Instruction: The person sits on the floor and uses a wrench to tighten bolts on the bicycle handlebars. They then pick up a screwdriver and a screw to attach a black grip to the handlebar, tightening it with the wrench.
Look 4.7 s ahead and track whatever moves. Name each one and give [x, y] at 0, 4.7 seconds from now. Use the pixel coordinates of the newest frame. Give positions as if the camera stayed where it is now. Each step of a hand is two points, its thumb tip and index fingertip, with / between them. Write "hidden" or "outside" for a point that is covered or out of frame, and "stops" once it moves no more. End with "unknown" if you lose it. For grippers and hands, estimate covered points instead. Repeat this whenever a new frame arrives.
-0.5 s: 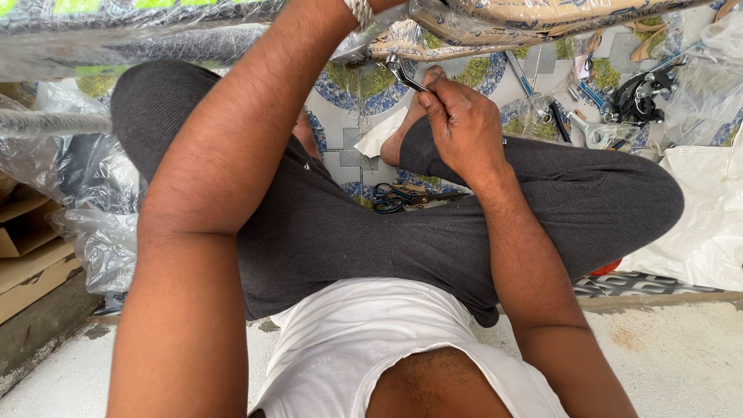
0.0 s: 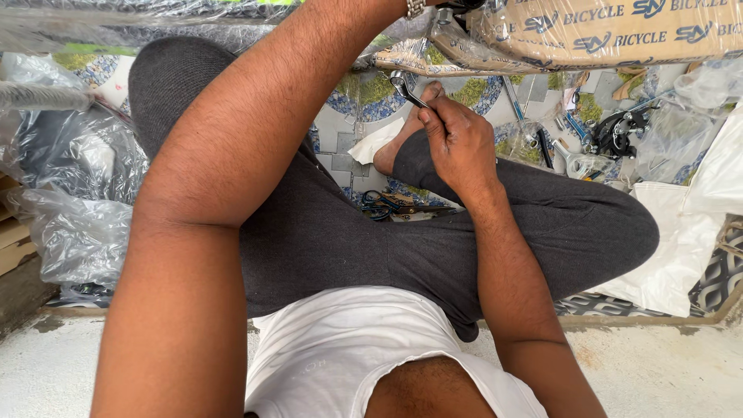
silver offset ring wrench: [424, 107] [464, 48]
left hand: [485, 19]/[470, 16] outside
right hand: [421, 113]/[428, 108] [462, 50]/[465, 70]

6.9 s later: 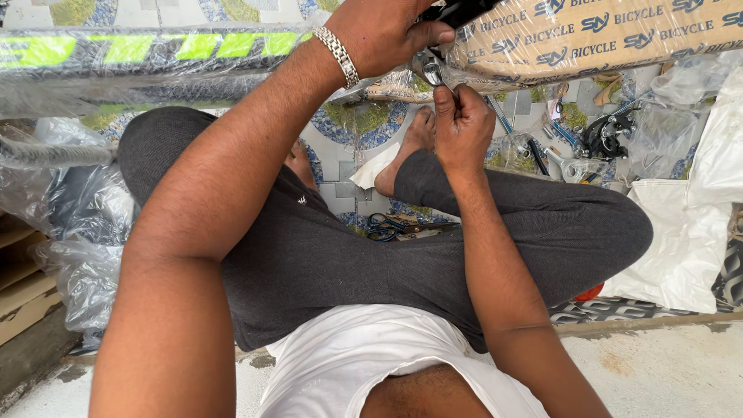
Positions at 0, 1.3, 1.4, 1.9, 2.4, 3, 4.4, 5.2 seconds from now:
silver offset ring wrench: [445, 91] [406, 77] [382, 82] [372, 96] [449, 82] [374, 84] [454, 88] [409, 93]
left hand: [447, 35]/outside [454, 17]/[464, 31] [458, 14]/[463, 31] [471, 31]/[468, 39] [460, 22]/[480, 17] [468, 17]/[465, 26] [470, 27]/outside [471, 29]/outside
right hand: [437, 87]/[454, 116] [412, 80]/[393, 98] [407, 83]/[372, 102] [413, 90]/[373, 110] [430, 81]/[457, 106] [407, 81]/[363, 106] [439, 85]/[447, 96] [420, 80]/[402, 97]

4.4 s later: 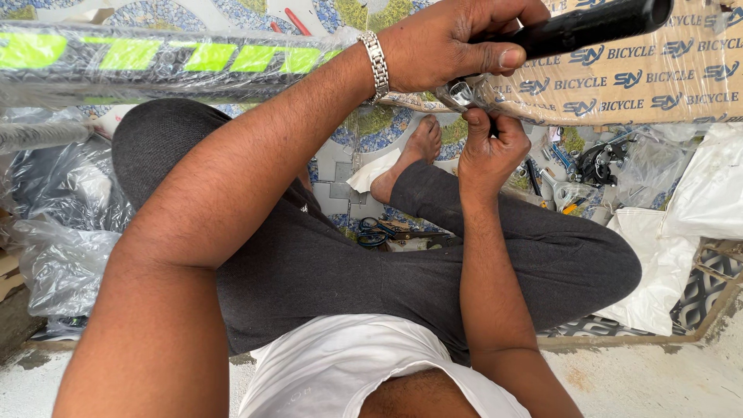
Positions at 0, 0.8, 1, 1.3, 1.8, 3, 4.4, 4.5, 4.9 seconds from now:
silver offset ring wrench: [483, 114] [435, 111] [438, 121] [466, 110] [445, 115] [604, 108] [582, 107] [584, 110] [564, 88]
left hand: [520, 65]/[549, 33] [524, 69]/[543, 38] [524, 66]/[543, 36] [522, 68]/[543, 38] [525, 69]/[544, 36] [526, 63]/[543, 37] [525, 60]/[542, 42] [527, 59]/[540, 44] [522, 56]/[538, 48]
right hand: [470, 111]/[472, 119] [449, 101]/[426, 114] [457, 109]/[427, 117] [464, 112]/[463, 116] [442, 112]/[445, 120] [479, 112]/[524, 117] [499, 116]/[516, 115] [494, 111]/[513, 112] [475, 111]/[503, 103]

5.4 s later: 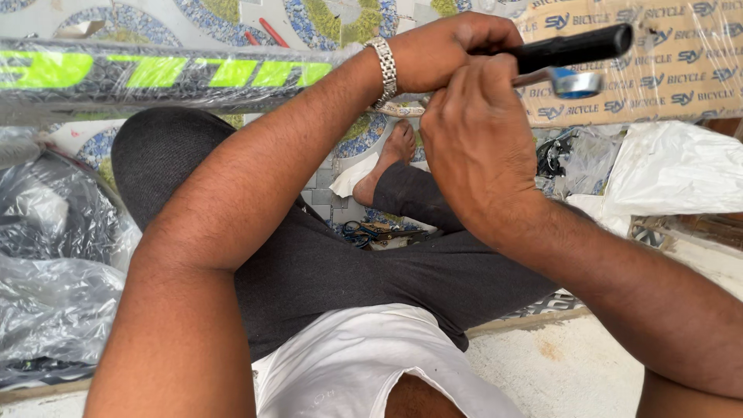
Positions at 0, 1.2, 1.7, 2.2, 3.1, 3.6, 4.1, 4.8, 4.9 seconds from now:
silver offset ring wrench: [519, 81] [567, 97] [531, 117] [562, 89] [574, 106] [569, 107] [571, 108] [556, 95] [571, 100]
right hand: [445, 95]/[487, 77] [486, 113]/[501, 110] [473, 117]/[481, 111] [485, 103]/[494, 105] [485, 105]/[497, 108] [486, 115]/[498, 117] [485, 108]/[494, 113] [479, 108]/[494, 111] [487, 110]/[498, 113]

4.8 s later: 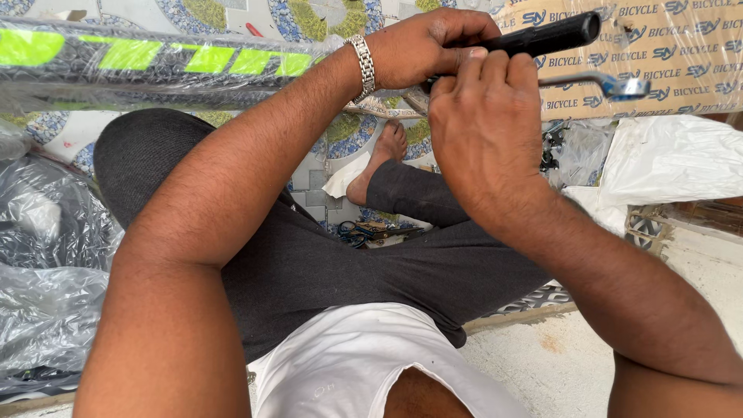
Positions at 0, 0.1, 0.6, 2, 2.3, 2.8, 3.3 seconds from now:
silver offset ring wrench: [536, 82] [551, 86] [527, 121] [542, 114] [532, 51] [533, 115] [539, 113]
left hand: [487, 57]/[499, 50] [486, 59]/[496, 53] [490, 44]/[494, 42] [427, 103]/[437, 42] [434, 90]/[444, 35] [431, 104]/[441, 41] [420, 100]/[440, 40]
right hand: [463, 99]/[477, 100] [471, 100]/[481, 103] [459, 115]/[472, 112] [485, 115]/[508, 121] [479, 84]/[494, 84] [488, 110]/[520, 117] [485, 112]/[510, 115]

